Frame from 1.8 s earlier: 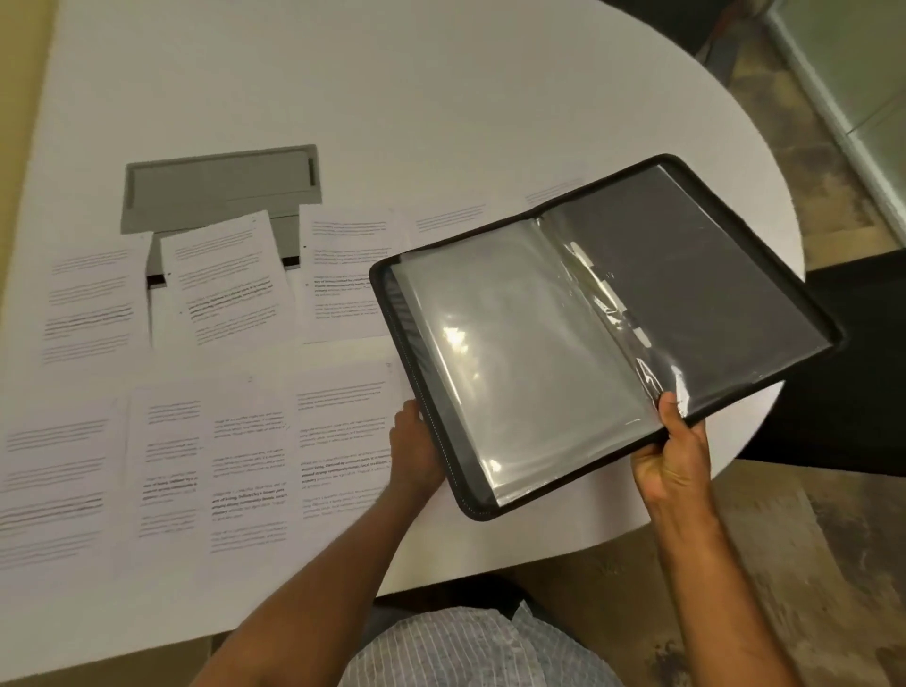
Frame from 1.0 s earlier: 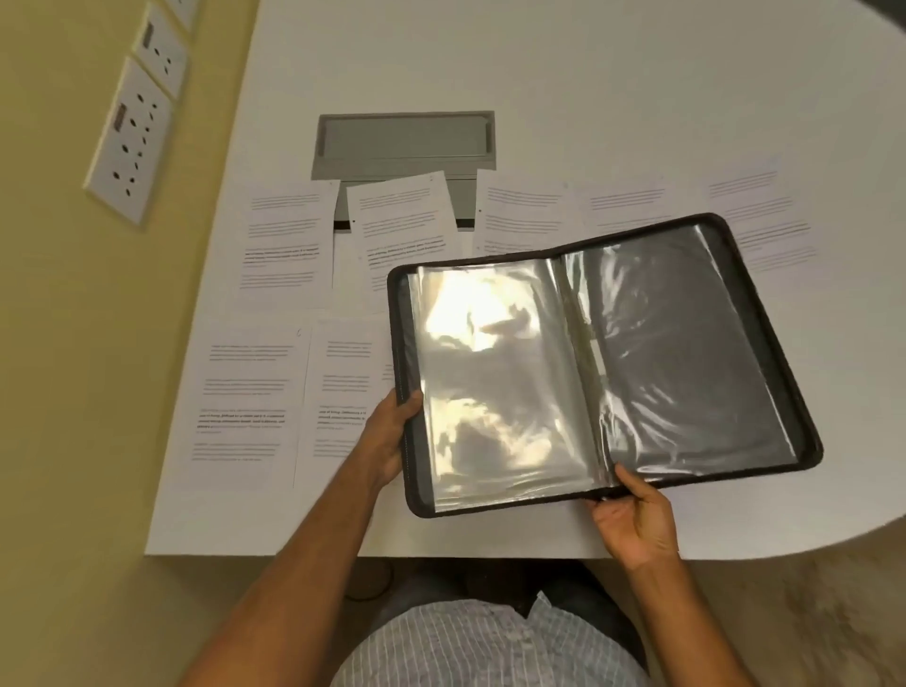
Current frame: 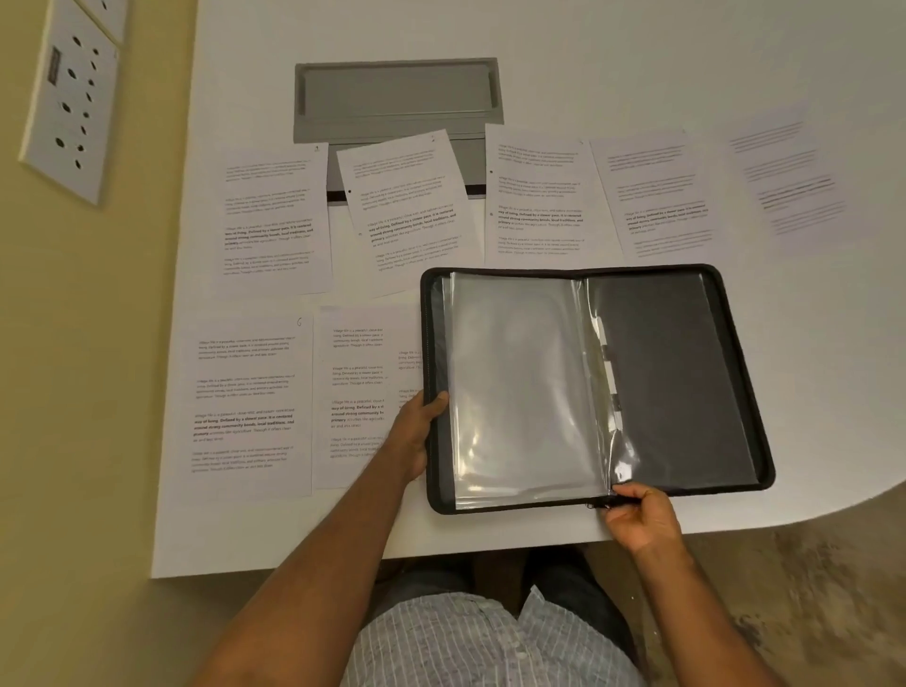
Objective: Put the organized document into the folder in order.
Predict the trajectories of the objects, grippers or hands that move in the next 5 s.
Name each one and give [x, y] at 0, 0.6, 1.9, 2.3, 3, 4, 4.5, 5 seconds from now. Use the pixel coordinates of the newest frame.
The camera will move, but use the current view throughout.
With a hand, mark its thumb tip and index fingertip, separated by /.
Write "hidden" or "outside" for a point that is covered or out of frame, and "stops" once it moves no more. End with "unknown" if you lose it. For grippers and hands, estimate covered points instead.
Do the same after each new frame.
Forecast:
black zip folder with clear sleeves: [595, 385] [589, 382] [586, 379] [586, 378] [574, 380] [572, 387] [586, 382] [586, 382]
left hand: [448, 395]/[451, 388] [434, 409]/[424, 395] [483, 403]/[475, 411] [611, 392]/[609, 387] [709, 380]/[713, 392] [630, 390]/[610, 362] [515, 342]/[512, 332] [295, 270]/[281, 259]
right hand: [608, 488]/[621, 477] [614, 459]/[638, 455] [579, 428]/[584, 408] [640, 394]/[624, 395] [751, 361]/[750, 353] [703, 341]/[697, 347] [618, 327]/[619, 308] [355, 225]/[356, 225]

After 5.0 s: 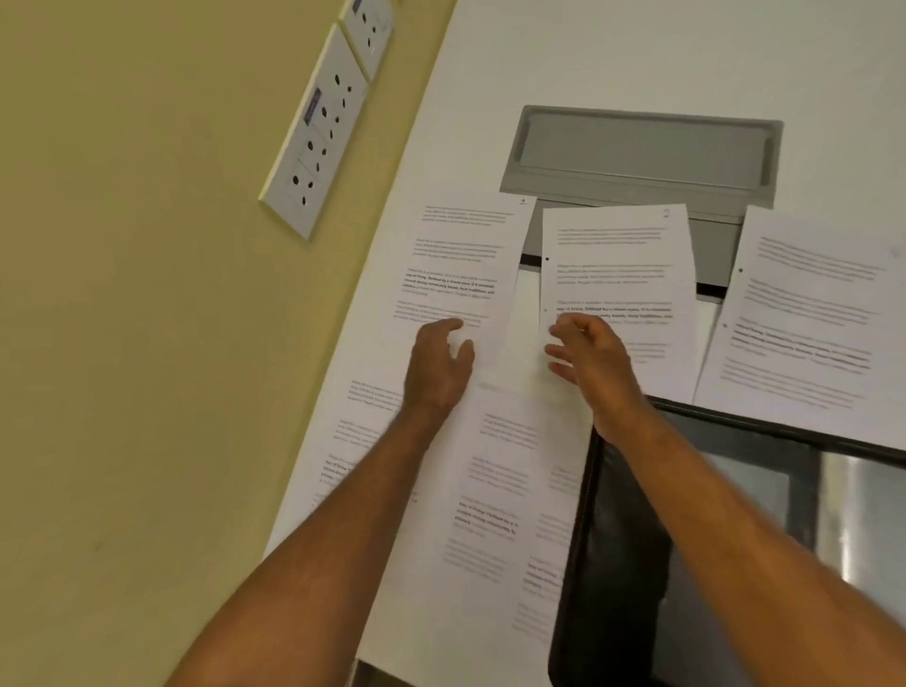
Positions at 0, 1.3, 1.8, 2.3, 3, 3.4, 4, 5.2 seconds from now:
black zip folder with clear sleeves: [800, 567] [800, 567] [800, 567] [800, 567] [800, 567] [783, 602] [797, 605] [806, 608]
printed sheet numbered 1: [456, 273] [643, 367] outside outside outside outside outside outside
left hand: [467, 343]/[456, 324] [585, 375]/[583, 367] [885, 517]/[895, 508] outside outside outside outside outside
right hand: [556, 320]/[555, 316] [735, 421]/[726, 406] outside outside outside outside outside outside

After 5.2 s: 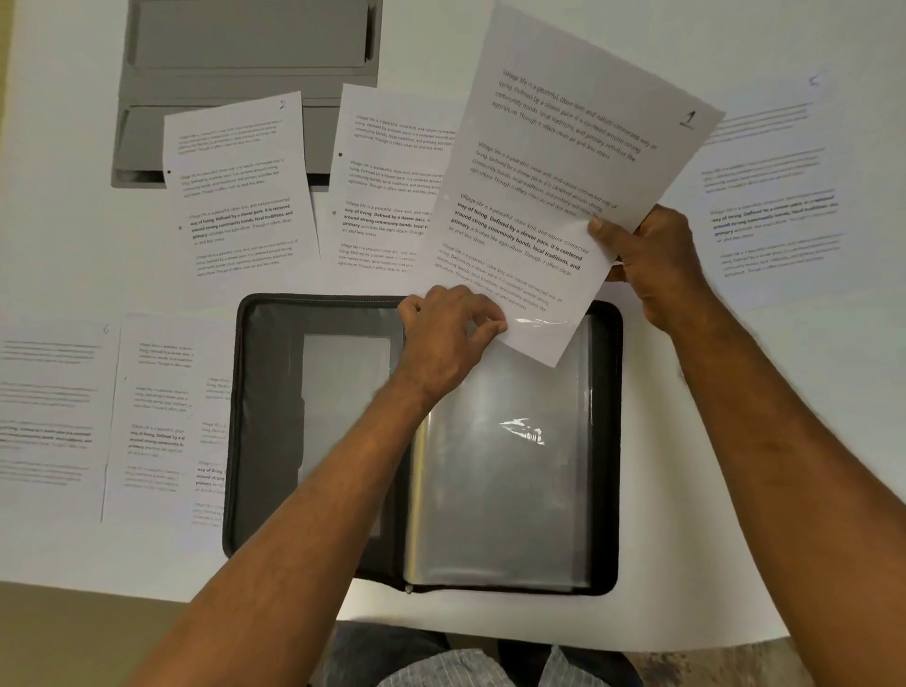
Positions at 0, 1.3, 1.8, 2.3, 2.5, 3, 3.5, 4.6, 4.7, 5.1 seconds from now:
printed sheet numbered 1: [559, 184] [531, 192] [527, 187] [528, 193] [526, 195] [521, 204] [525, 212] [531, 221] [531, 225] [541, 233]
left hand: [502, 321]/[499, 322] [435, 311]/[439, 316] [412, 306]/[413, 296] [418, 305]/[416, 312] [418, 305]/[415, 311] [453, 327]/[447, 315] [453, 319]/[450, 321] [470, 322]/[468, 326] [478, 325]/[477, 328] [451, 327]/[452, 323]
right hand: [595, 221]/[597, 203] [573, 208]/[574, 189] [572, 196]/[571, 176] [572, 199]/[570, 178] [567, 200]/[563, 178] [559, 206]/[556, 185] [560, 213]/[557, 193] [558, 267]/[554, 247] [557, 272]/[552, 252] [567, 277]/[559, 255]

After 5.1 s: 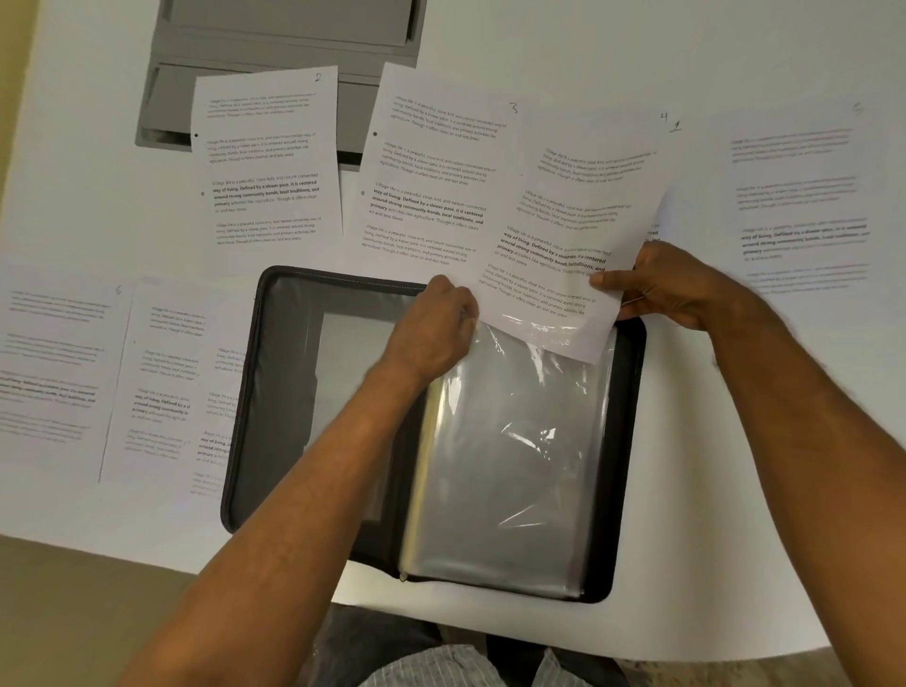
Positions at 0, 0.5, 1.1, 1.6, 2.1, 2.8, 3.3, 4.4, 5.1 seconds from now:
printed sheet numbered 1: [571, 234] [563, 222] [557, 230] [557, 253] [556, 261] [535, 296] [519, 337] [503, 406] [502, 426]
left hand: [471, 320]/[472, 316] [459, 313]/[467, 315] [448, 310]/[456, 312] [462, 310]/[468, 312] [465, 314]/[471, 313] [468, 313]/[468, 309] [464, 312]/[468, 313] [462, 311]/[465, 314] [459, 306]/[463, 307]
right hand: [593, 281]/[586, 258] [587, 276]/[577, 252] [587, 281]/[578, 257] [584, 293]/[581, 272] [587, 303]/[593, 293] [584, 289]/[576, 267] [577, 279]/[575, 273] [570, 299]/[554, 288] [561, 328]/[593, 285]

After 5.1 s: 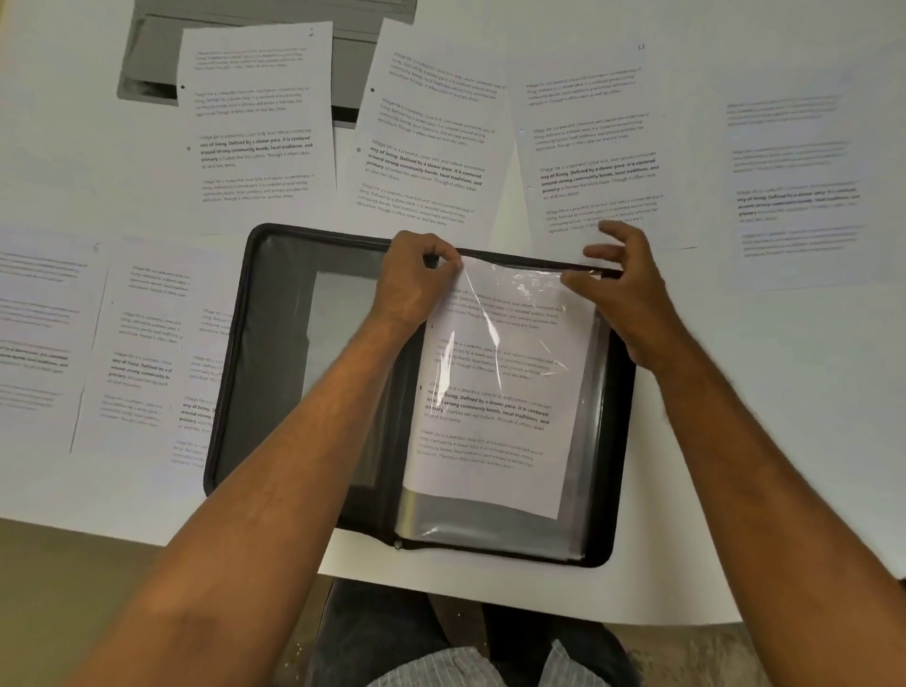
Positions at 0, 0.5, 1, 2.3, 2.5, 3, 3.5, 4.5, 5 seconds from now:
black zip folder with clear sleeves: [422, 392] [421, 389] [418, 392] [399, 392] [410, 391] [419, 390] stops
printed sheet numbered 1: [501, 385] [507, 390] [506, 393] [315, 378] [331, 377] stops
left hand: [458, 261]/[462, 262] [467, 278]/[471, 252] [475, 274]/[466, 274] [226, 279]/[282, 303] [266, 319]/[262, 336] [374, 387]/[377, 339] [408, 410]/[416, 359] [436, 411]/[419, 361] [437, 411]/[419, 359]
right hand: [563, 279]/[594, 238] [561, 361]/[563, 353] [571, 375]/[567, 390] [239, 373]/[248, 377] [251, 382]/[271, 362] [449, 429]/[518, 420] [450, 428]/[563, 448] [488, 421]/[589, 426] [492, 421]/[536, 409]

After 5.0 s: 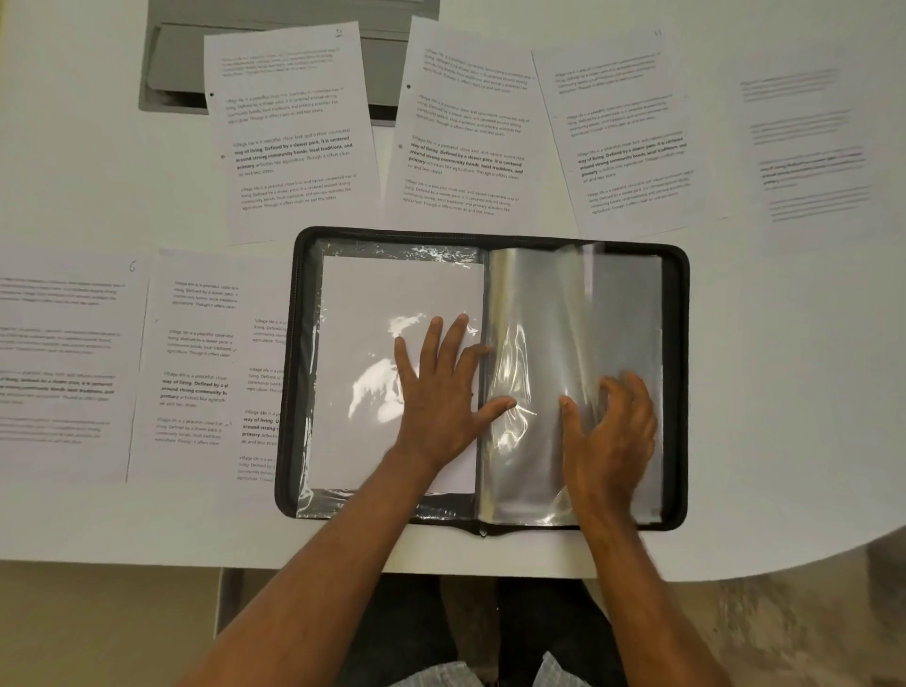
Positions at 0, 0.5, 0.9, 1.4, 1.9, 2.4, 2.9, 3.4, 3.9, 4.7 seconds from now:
black zip folder with clear sleeves: [484, 378] [483, 381] [485, 386] [490, 384] [501, 389] [502, 389] [482, 378] [474, 370] [468, 368] [477, 379]
printed sheet numbered 2: [292, 130] [292, 130] [292, 130] [292, 130] [292, 130] [292, 130] [292, 130] [289, 129] [282, 97] [437, 245]
left hand: [512, 395]/[482, 348] [509, 379]/[488, 350] [546, 348]/[540, 358] [509, 356]/[519, 360] [430, 336]/[418, 350] [320, 339]/[326, 336] [324, 283]/[329, 293] [322, 286]/[329, 293] [322, 286]/[328, 292] [344, 279]/[320, 211]
right hand: [566, 399]/[608, 382] [600, 392]/[598, 394] [543, 384]/[552, 401] [578, 369]/[565, 376] [649, 393]/[674, 356] [419, 388]/[430, 335] [369, 247]/[359, 240] [333, 127]/[371, 117] [320, 75]/[322, 76] [485, 248]/[563, 176]

